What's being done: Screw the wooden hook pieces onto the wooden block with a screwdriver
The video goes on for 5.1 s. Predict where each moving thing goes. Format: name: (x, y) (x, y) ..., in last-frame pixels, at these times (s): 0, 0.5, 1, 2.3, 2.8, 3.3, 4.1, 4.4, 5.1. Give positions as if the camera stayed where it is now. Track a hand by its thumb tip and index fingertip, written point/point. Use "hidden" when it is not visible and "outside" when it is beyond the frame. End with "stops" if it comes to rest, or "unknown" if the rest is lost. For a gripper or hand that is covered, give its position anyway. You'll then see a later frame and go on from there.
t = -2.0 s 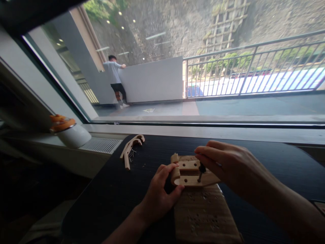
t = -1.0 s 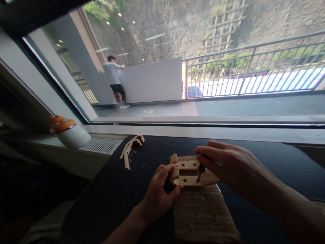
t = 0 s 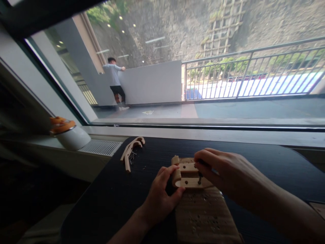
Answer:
wooden block with two hooks attached: (201, 202) (198, 207) (204, 215) (167, 145) (162, 144) (162, 144) (164, 146) stops
black-handled screwdriver: (200, 172) (200, 177) (208, 185) hidden hidden (183, 149) (180, 153) stops
left hand: (181, 186)/(179, 166) (168, 175)/(164, 160) (187, 195)/(181, 186) (165, 154)/(162, 142) (163, 152)/(160, 142) (161, 151)/(159, 141) (149, 146)/(162, 144) (151, 146)/(163, 144) (152, 148)/(162, 144)
right hand: (200, 161)/(199, 165) (208, 177)/(199, 181) (217, 177)/(209, 186) unknown

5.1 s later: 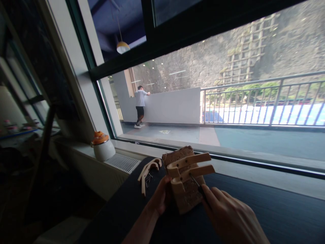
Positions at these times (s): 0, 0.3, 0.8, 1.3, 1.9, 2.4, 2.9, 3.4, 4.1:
black-handled screwdriver: (201, 190) (203, 189) (204, 189) (207, 188) (209, 190) (208, 187) (211, 190) (208, 189) (209, 187)
left hand: (173, 176)/(181, 173) (174, 176)/(180, 171) (183, 195)/(182, 175) (183, 184)/(180, 171) (187, 188)/(182, 173) stops
right hand: (217, 201)/(202, 190) (218, 199)/(204, 188) (216, 198)/(202, 187) (220, 196)/(206, 186) (212, 193)/(207, 189) (225, 201)/(205, 185) (213, 193)/(209, 192) (217, 194)/(212, 198) (223, 196)/(212, 194)

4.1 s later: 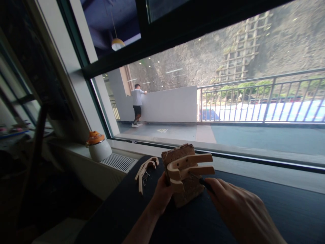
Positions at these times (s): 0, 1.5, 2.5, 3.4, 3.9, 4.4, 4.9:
right hand: (217, 191)/(207, 189) (211, 193)/(203, 182) (210, 190)/(202, 179) (209, 189)/(205, 182) (208, 186)/(202, 182) (208, 187)/(207, 185) (209, 190)/(202, 185)

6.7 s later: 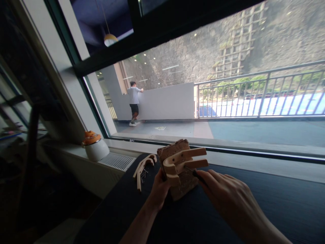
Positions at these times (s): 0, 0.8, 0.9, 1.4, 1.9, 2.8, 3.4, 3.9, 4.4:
black-handled screwdriver: (198, 176) (199, 178) (199, 177) (205, 178) (200, 177) (199, 177) (206, 176) (199, 176) (205, 177)
right hand: (206, 182)/(196, 175) (207, 182)/(200, 179) (207, 181)/(201, 179) (205, 179)/(206, 179) (203, 179)/(198, 176) (206, 184)/(197, 176) (205, 176)/(202, 176) (206, 182)/(199, 177) (205, 177)/(204, 181)

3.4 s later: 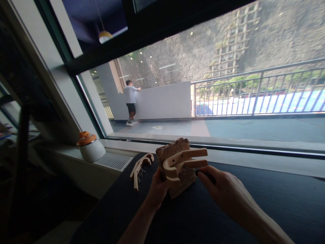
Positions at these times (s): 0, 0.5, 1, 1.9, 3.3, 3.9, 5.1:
black-handled screwdriver: (203, 174) (195, 174) (201, 175) (199, 175) (201, 175) (195, 168) (202, 174)
left hand: (178, 179)/(172, 164) (177, 178)/(171, 163) (177, 179)/(171, 164) (177, 179)/(171, 164) (179, 179)/(171, 164) (180, 170)/(174, 162) (180, 174)/(173, 164)
right hand: (201, 174)/(198, 174) (203, 180)/(195, 175) (201, 175)/(200, 178) (201, 177)/(197, 178) (200, 174)/(199, 180) (209, 177)/(195, 168) (199, 172)/(196, 172)

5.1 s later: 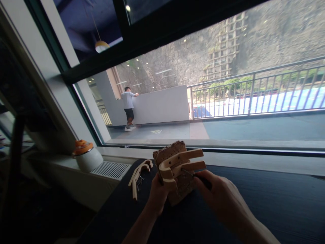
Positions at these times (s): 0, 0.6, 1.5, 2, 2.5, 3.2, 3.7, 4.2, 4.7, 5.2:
left hand: (178, 180)/(171, 170) (166, 179)/(170, 168) (166, 173)/(172, 167) (166, 175)/(170, 167) (168, 177)/(168, 171) (165, 175)/(168, 169) (171, 192)/(170, 171) (173, 187)/(170, 169) (176, 187)/(171, 171) (178, 187)/(171, 172)
right hand: (197, 178)/(194, 177) (197, 183)/(193, 177) (195, 184)/(191, 178) (199, 185)/(193, 173) (196, 180)/(193, 179) (194, 182)/(192, 180) (196, 182)/(194, 182) (196, 182)/(193, 180) stops

